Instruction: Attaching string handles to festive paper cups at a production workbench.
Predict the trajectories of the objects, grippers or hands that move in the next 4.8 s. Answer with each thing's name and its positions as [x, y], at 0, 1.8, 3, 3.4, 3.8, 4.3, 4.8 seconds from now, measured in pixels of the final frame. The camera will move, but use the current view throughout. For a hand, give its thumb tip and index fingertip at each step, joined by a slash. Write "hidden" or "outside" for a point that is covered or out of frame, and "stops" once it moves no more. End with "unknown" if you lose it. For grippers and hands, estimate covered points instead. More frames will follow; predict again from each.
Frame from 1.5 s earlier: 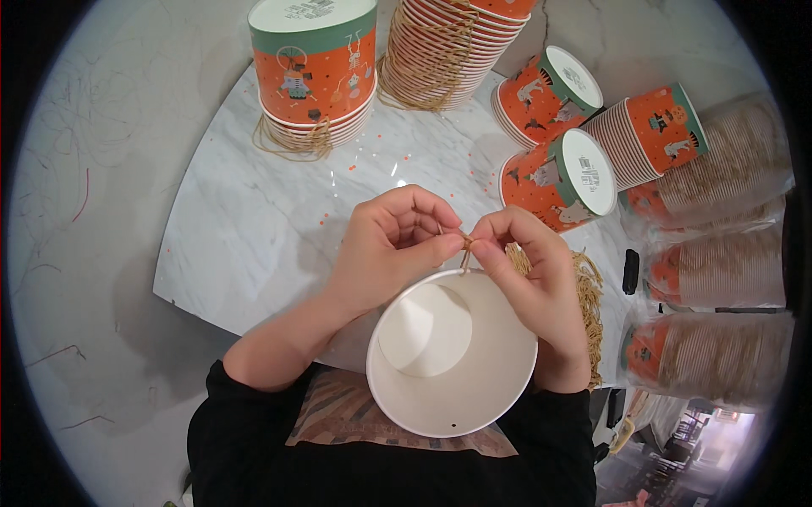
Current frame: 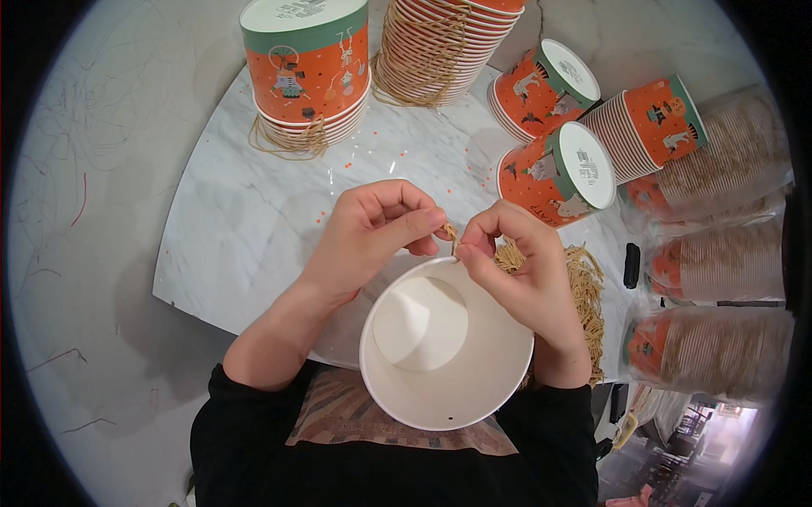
tan twine string: [450, 233] [458, 240] [455, 245] [453, 251] [448, 250] [452, 253] [441, 243]
left hand: [434, 215]/[438, 218] [446, 239]/[450, 210] [439, 242]/[442, 235] [439, 247]/[440, 240] [430, 237]/[433, 238] [443, 232]/[441, 224] [434, 225]/[428, 198]
right hand: [466, 254]/[473, 248] [471, 248]/[477, 236] [469, 251]/[477, 240] [467, 255]/[474, 246] [464, 256]/[471, 249] [463, 255]/[471, 244] [449, 266]/[461, 254]

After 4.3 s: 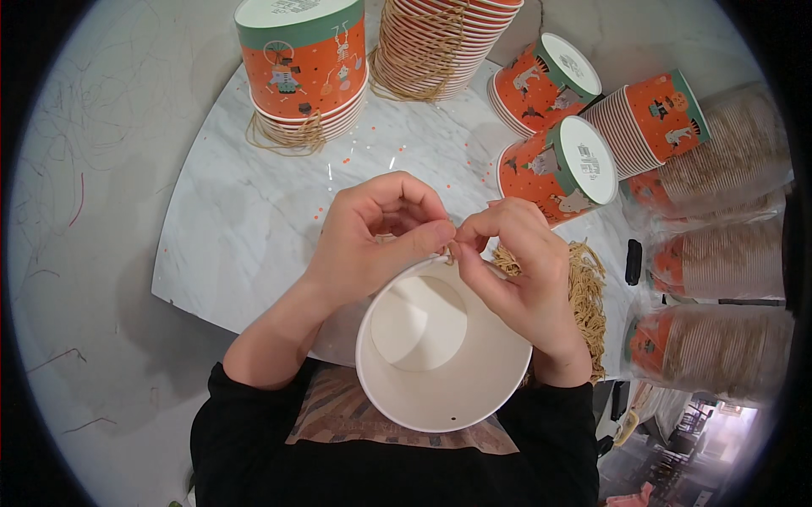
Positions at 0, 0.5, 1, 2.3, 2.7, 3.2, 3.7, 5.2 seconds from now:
orange paper cup with white interior: [443, 345] [443, 345] [441, 346] [438, 360] [443, 362] [445, 349] [440, 348] [424, 336]
tan twine string: [450, 248] [439, 239] [437, 239] [438, 243] [446, 252] [442, 227] [418, 215] [403, 214]
left hand: [442, 228]/[439, 219] [432, 220]/[426, 193] [432, 214]/[419, 190] [433, 222]/[394, 197] [438, 219]/[406, 197] [426, 199]/[408, 176] [386, 167]/[370, 159] [359, 159]/[351, 161]
right hand: [462, 251]/[470, 239] [447, 262]/[460, 249] [455, 267]/[459, 259] [455, 274]/[456, 269] [448, 240]/[442, 237] [446, 229]/[446, 229] [453, 246]/[447, 249] [437, 230]/[432, 240]

